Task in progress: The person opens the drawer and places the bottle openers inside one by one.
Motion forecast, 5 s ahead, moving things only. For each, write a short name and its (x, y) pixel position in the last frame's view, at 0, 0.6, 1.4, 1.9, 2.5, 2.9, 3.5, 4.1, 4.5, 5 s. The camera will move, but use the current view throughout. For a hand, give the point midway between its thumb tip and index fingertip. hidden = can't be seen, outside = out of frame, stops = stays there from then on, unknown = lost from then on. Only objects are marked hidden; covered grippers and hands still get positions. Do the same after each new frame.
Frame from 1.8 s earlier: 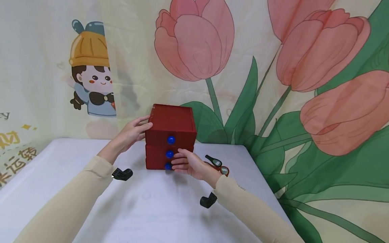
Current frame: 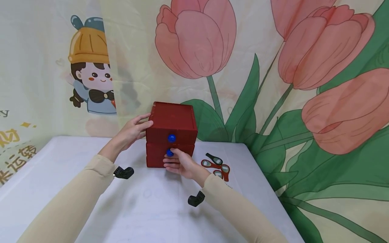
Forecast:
red middle drawer with blue knob: (170, 151) (170, 152) (170, 157) (169, 160) (169, 164) (169, 165) stops
right hand: (166, 154) (166, 156) (165, 163) (165, 169) (164, 175) (164, 178) (165, 179) (164, 182) (172, 187) (201, 185)

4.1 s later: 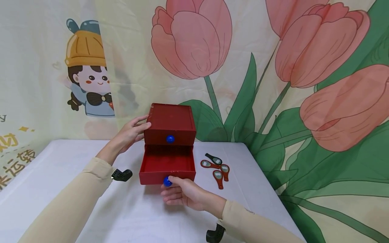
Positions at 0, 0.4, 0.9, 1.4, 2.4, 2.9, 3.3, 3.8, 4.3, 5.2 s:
red bottle opener: (218, 178) (218, 178) (218, 178) (218, 178) (217, 179) (216, 179) (214, 180) (212, 172) (200, 155) (172, 155)
right hand: (163, 183) (170, 188) (200, 185) (215, 178) (216, 180) (215, 182) (212, 183) (210, 173) (198, 158) (171, 157)

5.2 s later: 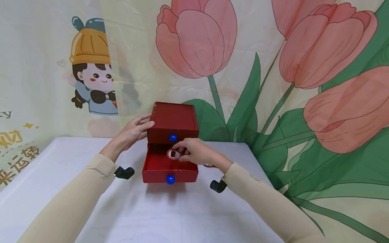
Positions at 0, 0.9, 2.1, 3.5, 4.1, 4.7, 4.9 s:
red bottle opener: (176, 155) (160, 165) stops
right hand: (175, 157) (158, 165) (168, 162) (227, 164) (226, 172) stops

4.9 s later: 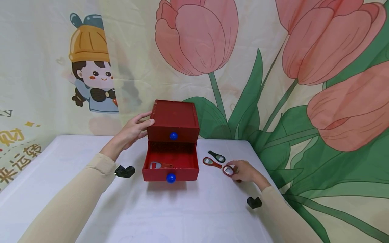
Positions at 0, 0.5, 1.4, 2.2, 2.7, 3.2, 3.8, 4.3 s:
red bottle opener: (230, 171) (223, 166) (199, 155) (183, 157) (177, 160) (175, 164) stops
right hand: (228, 172) (220, 166) (198, 158) (181, 158) (176, 161) (174, 166) (172, 168) (173, 164)

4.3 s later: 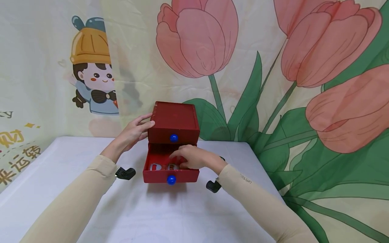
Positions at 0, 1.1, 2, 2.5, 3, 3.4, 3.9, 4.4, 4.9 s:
red middle drawer with blue knob: (171, 167) (171, 167) (171, 167) (171, 167) (171, 166) (170, 166) (171, 163) (172, 158) (172, 155)
right hand: (173, 165) (206, 162) (192, 186) (173, 187) (166, 181) (166, 177) (165, 171) (168, 164) (168, 158)

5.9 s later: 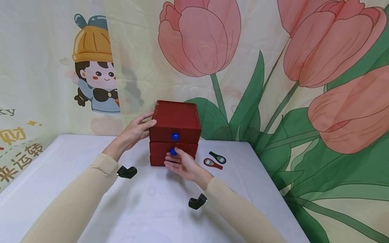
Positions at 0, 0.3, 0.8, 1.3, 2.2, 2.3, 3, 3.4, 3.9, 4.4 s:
red bottom drawer with blue knob: (162, 161) (162, 161) (162, 161) (162, 161) (162, 161) (162, 161) (173, 162) (175, 162) (174, 164) (174, 171)
right hand: (169, 151) (169, 151) (170, 150) (175, 154) (175, 164) (174, 165) (168, 165) (168, 164) (167, 168) (167, 176)

